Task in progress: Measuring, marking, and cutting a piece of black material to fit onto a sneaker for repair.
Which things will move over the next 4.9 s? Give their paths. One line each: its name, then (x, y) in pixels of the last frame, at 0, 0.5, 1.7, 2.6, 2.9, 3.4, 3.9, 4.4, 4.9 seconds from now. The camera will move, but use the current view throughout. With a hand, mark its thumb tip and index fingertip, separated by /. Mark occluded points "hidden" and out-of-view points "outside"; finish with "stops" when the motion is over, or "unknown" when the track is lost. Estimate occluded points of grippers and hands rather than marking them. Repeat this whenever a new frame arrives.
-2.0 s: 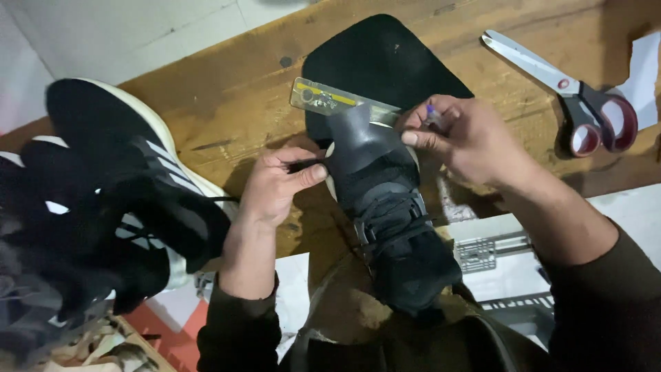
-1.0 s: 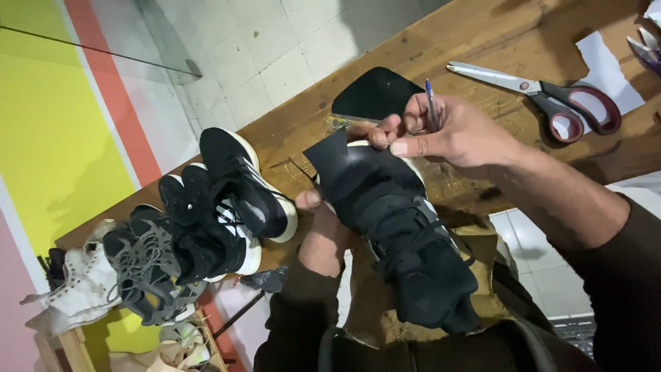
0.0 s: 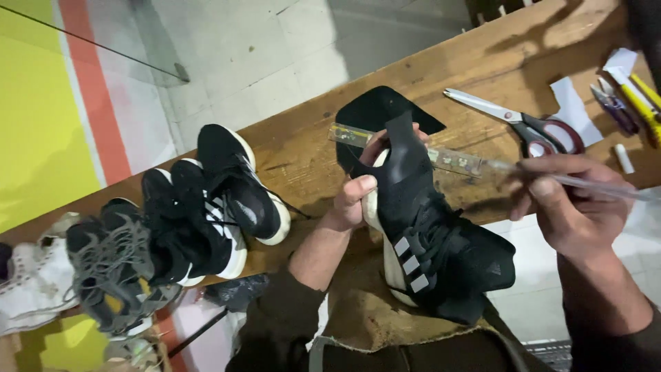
small cut black patch: (398, 153) (416, 164) (420, 168) (420, 172) (418, 171) (419, 172) (418, 173) (418, 175) (409, 169)
clear ballpoint pen with blue tip: (578, 183) (552, 194) (550, 217) (510, 203) (511, 205) (504, 215) (507, 212) (524, 188) (555, 151)
left hand: (373, 180)/(402, 129) (396, 182)/(415, 130) (401, 182)/(417, 131) (403, 184)/(417, 131) (401, 183)/(416, 131) (403, 184)/(416, 132) (402, 185)/(415, 133) (401, 187)/(415, 134) (381, 192)/(417, 140)
right hand: (534, 182)/(526, 164) (490, 192)/(474, 175) (479, 199)/(478, 187) (440, 182)/(446, 182) (437, 185)/(445, 185) (437, 193)/(446, 199) (435, 194)/(441, 191) (452, 176)/(454, 177) (495, 149)/(486, 152)

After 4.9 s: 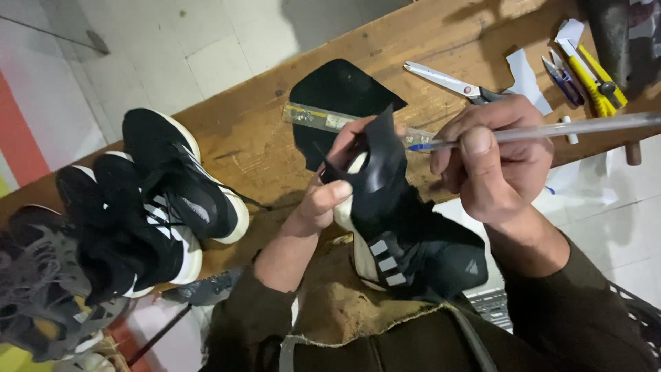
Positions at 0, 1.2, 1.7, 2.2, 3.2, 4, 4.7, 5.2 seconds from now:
black sneaker with white stripes: (403, 232) (400, 241) (407, 239) (397, 242) (355, 259) (347, 264) (349, 266) (354, 267)
small cut black patch: (378, 155) (365, 166) (366, 172) (356, 175) (310, 191) (290, 208) (294, 209) (304, 208)
clear ballpoint pen with blue tip: (537, 132) (520, 123) (500, 138) (500, 133) (484, 142) (476, 144) (485, 151) (488, 150)
left hand: (350, 184)/(384, 121) (331, 199)/(366, 145) (329, 204)/(365, 145) (305, 205)/(352, 150) (306, 181)/(348, 171) (288, 174)/(343, 170) (283, 176)/(348, 175) (291, 180)/(351, 180)
right hand: (474, 132)/(462, 134) (417, 149)/(416, 150) (408, 161)/(417, 162) (410, 150)/(411, 154) (422, 152)/(412, 163) (418, 159)/(404, 169) (420, 163)/(410, 170) (423, 165)/(411, 174)

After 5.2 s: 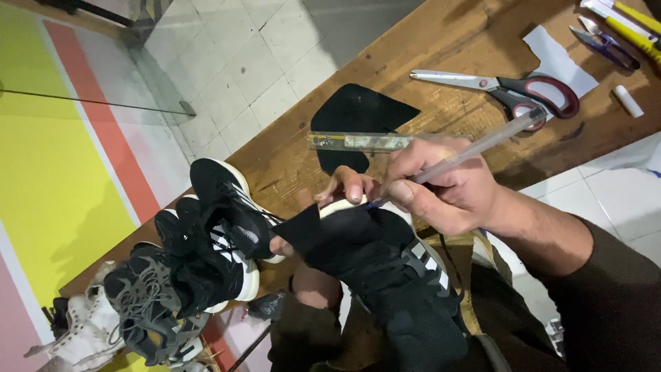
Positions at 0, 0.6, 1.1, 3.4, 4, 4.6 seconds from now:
black sneaker with white stripes: (390, 284) (404, 280) (420, 275) (543, 120) (543, 120) hidden
small cut black patch: (314, 231) (324, 229) (337, 225) (354, 216) stops
clear ballpoint pen with blue tip: (456, 159) (459, 158) (445, 173) hidden (391, 272) hidden
left hand: (304, 207)/(358, 200) (294, 241)/(345, 211) (303, 259)/(343, 215) (319, 252)/(310, 240) (332, 260)/(331, 241) (287, 355)/(289, 349)
right hand: (391, 183)/(386, 193) (391, 188)/(384, 200) (380, 195)/(383, 205) (593, 178)/(582, 154) (374, 268)/(372, 263) (259, 333)/(266, 334)

